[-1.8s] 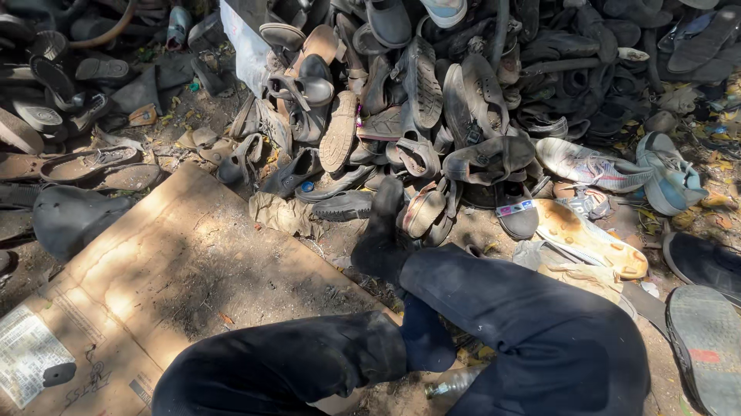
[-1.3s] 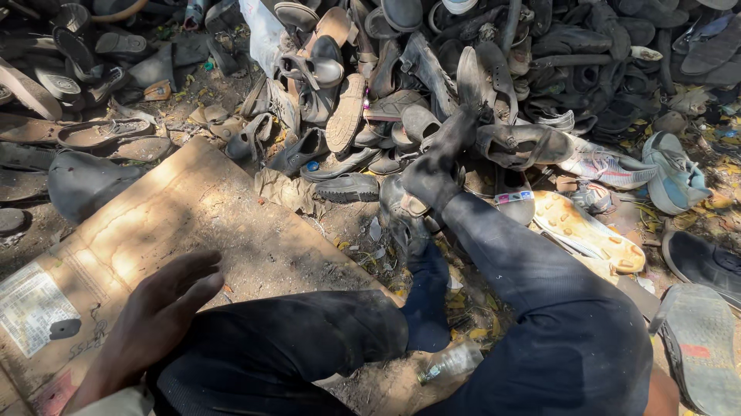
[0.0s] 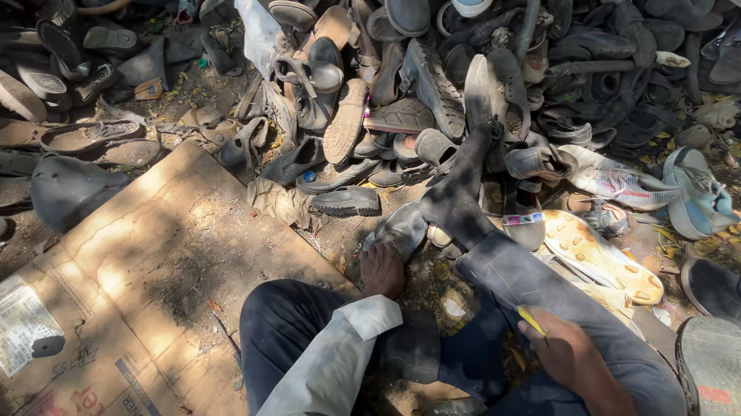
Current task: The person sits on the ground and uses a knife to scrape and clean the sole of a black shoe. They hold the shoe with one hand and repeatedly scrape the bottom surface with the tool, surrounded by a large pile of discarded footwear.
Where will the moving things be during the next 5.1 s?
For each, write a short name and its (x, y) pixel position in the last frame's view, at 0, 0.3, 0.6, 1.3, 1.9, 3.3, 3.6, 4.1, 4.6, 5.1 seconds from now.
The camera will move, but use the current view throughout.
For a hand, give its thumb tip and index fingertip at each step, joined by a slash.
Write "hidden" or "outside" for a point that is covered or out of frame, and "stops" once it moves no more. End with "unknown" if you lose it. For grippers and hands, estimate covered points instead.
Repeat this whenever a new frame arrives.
yellow-handled knife: (527, 318) (506, 317) (469, 321) (412, 259) (403, 247) (406, 240) hidden hidden hidden (403, 263)
dusty black shoe: (396, 235) (392, 225) (393, 231) (384, 235) (361, 236) (376, 236) (371, 237) (369, 234) (378, 235) (383, 233)
left hand: (396, 259)/(387, 249) (387, 250)/(377, 244) (384, 243)/(377, 239) (386, 236)/(380, 231) (373, 228)/(369, 232) (382, 228)/(379, 226) (382, 225)/(379, 223) (382, 223)/(380, 226) (390, 242)/(381, 233) (389, 232)/(384, 230)
right hand: (524, 327)/(523, 310) (503, 330)/(506, 308) (468, 335)/(472, 312) (417, 269)/(423, 258) (410, 261)/(416, 249) (406, 250)/(406, 235) (401, 252)/(399, 239) (394, 262)/(394, 250) (402, 274)/(407, 269) (410, 271)/(410, 276)

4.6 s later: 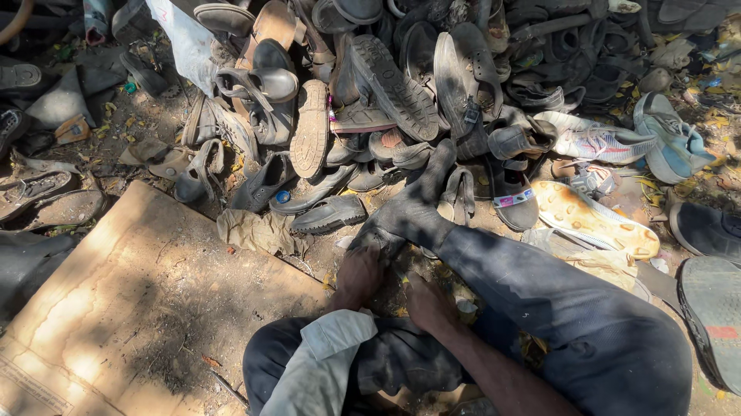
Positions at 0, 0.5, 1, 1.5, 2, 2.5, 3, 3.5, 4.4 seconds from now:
yellow-handled knife: hidden (406, 277) (406, 282) (412, 287) (417, 291) (424, 322) (424, 329) (422, 309) (436, 323)
dusty black shoe: (373, 245) (383, 244) (382, 249) (391, 252) (401, 260) (405, 256) (409, 266) (420, 260) (434, 277)
left hand: (389, 258)/(377, 250) (387, 249)/(381, 247) (393, 252)/(387, 255) (410, 264)/(397, 249) (419, 274)/(404, 276) (414, 262)/(412, 275) (410, 259)/(412, 272) (404, 244)/(411, 242) (426, 297)/(425, 293)
right hand: (408, 289)/(412, 281) (415, 284)/(415, 288) (408, 284)/(408, 282) (399, 298)/(403, 288) (419, 302)/(420, 292) (423, 338)/(428, 327) (420, 342)/(424, 335) (417, 319)/(420, 318) (430, 327)/(434, 321)

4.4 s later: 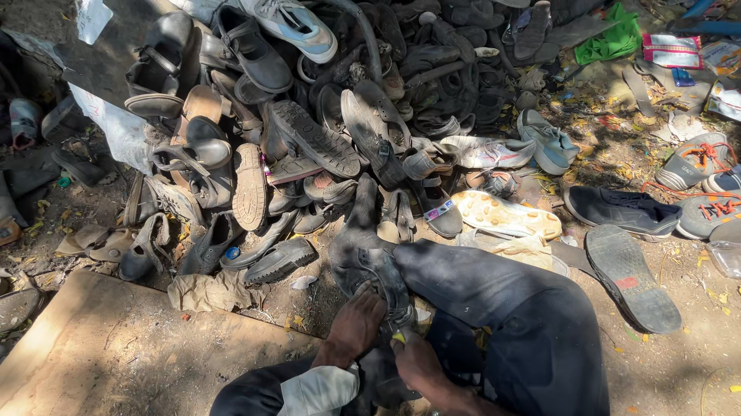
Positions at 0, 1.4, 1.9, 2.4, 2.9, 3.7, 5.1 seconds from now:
yellow-handled knife: (397, 335) (365, 297) (362, 295) (367, 301) (361, 313) (370, 301) outside
dusty black shoe: (384, 291) (312, 312) (312, 298) (316, 288) (317, 282) (309, 284) (335, 301)
left hand: (381, 312)/(380, 308) (348, 271)/(344, 277) (333, 260)/(333, 272) (345, 274)/(334, 284) (334, 271)/(329, 277) (352, 276)/(323, 275) (343, 276)/(332, 285)
right hand: (392, 340)/(396, 335) (371, 309)/(367, 294) (362, 303)/(365, 290) (368, 308)/(371, 297) (362, 323)/(364, 316) (369, 308)/(370, 300) outside/(415, 411)

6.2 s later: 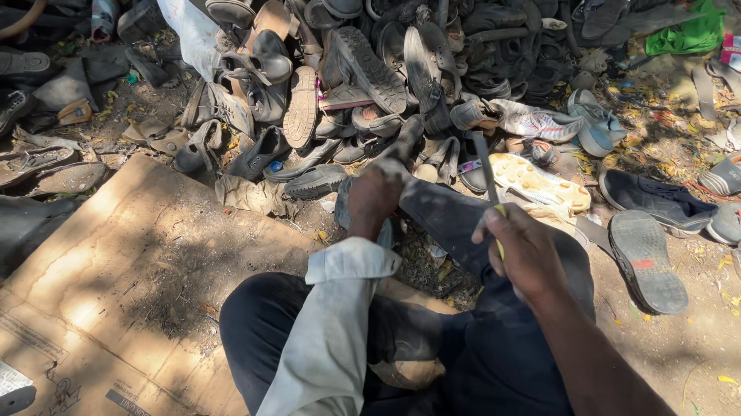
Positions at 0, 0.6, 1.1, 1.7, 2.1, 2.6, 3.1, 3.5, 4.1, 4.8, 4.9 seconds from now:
yellow-handled knife: (496, 202) (417, 249) (396, 285) (381, 270) (382, 267) (393, 238) (371, 223) (381, 225) (402, 229) (410, 235) (414, 231)
dusty black shoe: (351, 210) (351, 210) (350, 213) (356, 224) (343, 233) (338, 230) (339, 229) (315, 237) (351, 246) hidden hidden
left hand: (401, 178)/(388, 183) (383, 229)/(352, 214) (377, 215)/(350, 209) (356, 223)/(352, 216) (329, 237)/(321, 232) (363, 225)/(356, 231) (363, 229)/(358, 229) (331, 234)/(324, 242) (346, 234)/(341, 240) (450, 231)/(439, 222) (444, 235)/(433, 223)
right hand: (494, 214)/(482, 232) (422, 260)/(419, 255) (398, 286)/(399, 287) (377, 283)/(379, 287) (390, 275)/(393, 273) (399, 243)/(399, 231) (385, 240)/(375, 232) (402, 271)/(384, 260) (388, 244)/(394, 236) (405, 244)/(406, 242) (410, 241)/(412, 237)

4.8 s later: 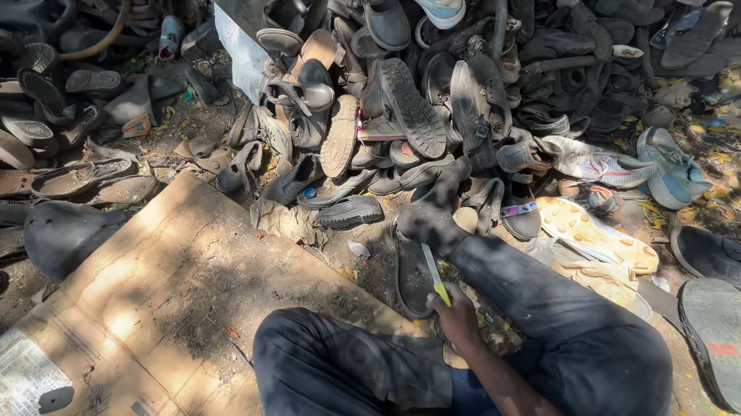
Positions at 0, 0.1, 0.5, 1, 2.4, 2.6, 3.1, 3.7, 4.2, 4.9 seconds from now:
yellow-handled knife: (438, 283) (442, 279) (454, 272) (458, 251) (459, 264) (462, 257) (427, 310) (404, 277) (409, 283) (403, 301)
black shoe sole: (413, 275) (413, 275) (421, 277) (321, 251) hidden hidden hidden hidden hidden hidden
small black shoe with ridged sole: (348, 213) (348, 213) (348, 213) (348, 213) (375, 266) (377, 273) (392, 261) (392, 252) (393, 253) (397, 258)
left hand: (480, 298)/(469, 285) (475, 295)/(463, 279) (410, 281)/(399, 291) (292, 247)/(299, 244) (371, 280)/(367, 279) (385, 287)/(375, 288) (385, 276)/(379, 249) (394, 276)/(391, 276) (393, 277)/(394, 276) (390, 270)/(391, 264)
right hand: (430, 294)/(432, 290) (436, 291)/(439, 285) (446, 281)/(448, 275) (452, 266)/(452, 258) (453, 284)/(456, 271) (457, 275)/(459, 264) (432, 315)/(436, 309) (411, 294)/(412, 278) (417, 308)/(417, 290) (404, 301)/(403, 306)

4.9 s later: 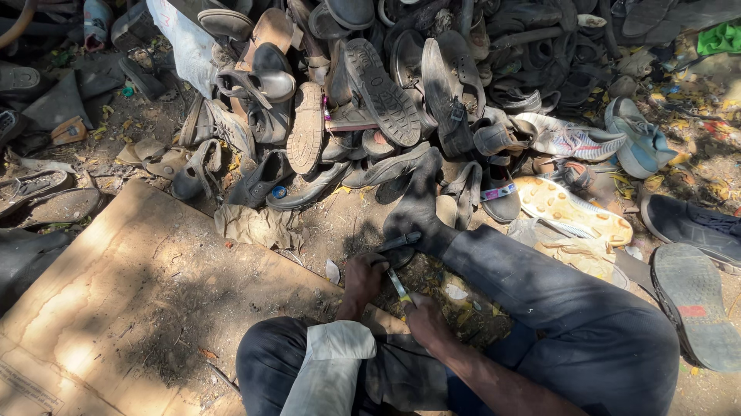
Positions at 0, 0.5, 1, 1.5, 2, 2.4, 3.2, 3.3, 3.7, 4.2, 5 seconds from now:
yellow-handled knife: (402, 294) (395, 294) (395, 309) (419, 285) (418, 286) (411, 287) (419, 276) (419, 280) (408, 264) (406, 277) (393, 286)
small black shoe with ridged sole: (394, 252) (394, 256) (394, 257) (400, 249) (408, 252) (406, 255) (401, 267) (402, 266) (400, 237) (390, 247) (376, 251)
left hand: (386, 263)/(386, 257) (390, 267)/(389, 261) (391, 280)/(387, 270) (421, 271)/(415, 274) (419, 256)/(423, 259) (410, 244)/(413, 242) (414, 279)/(416, 272) (412, 269)/(413, 262) (400, 253)/(396, 251) (392, 249)/(394, 252) (376, 247)/(380, 246)
right hand: (403, 294)/(402, 298) (397, 299)/(396, 299) (395, 312)/(394, 312) (418, 295)/(417, 285) (417, 305)/(424, 298) (407, 298)/(411, 298) (422, 293)/(421, 289) (420, 286)/(422, 282) (411, 277)/(417, 266) (408, 289)/(412, 289) (394, 307)/(399, 294)

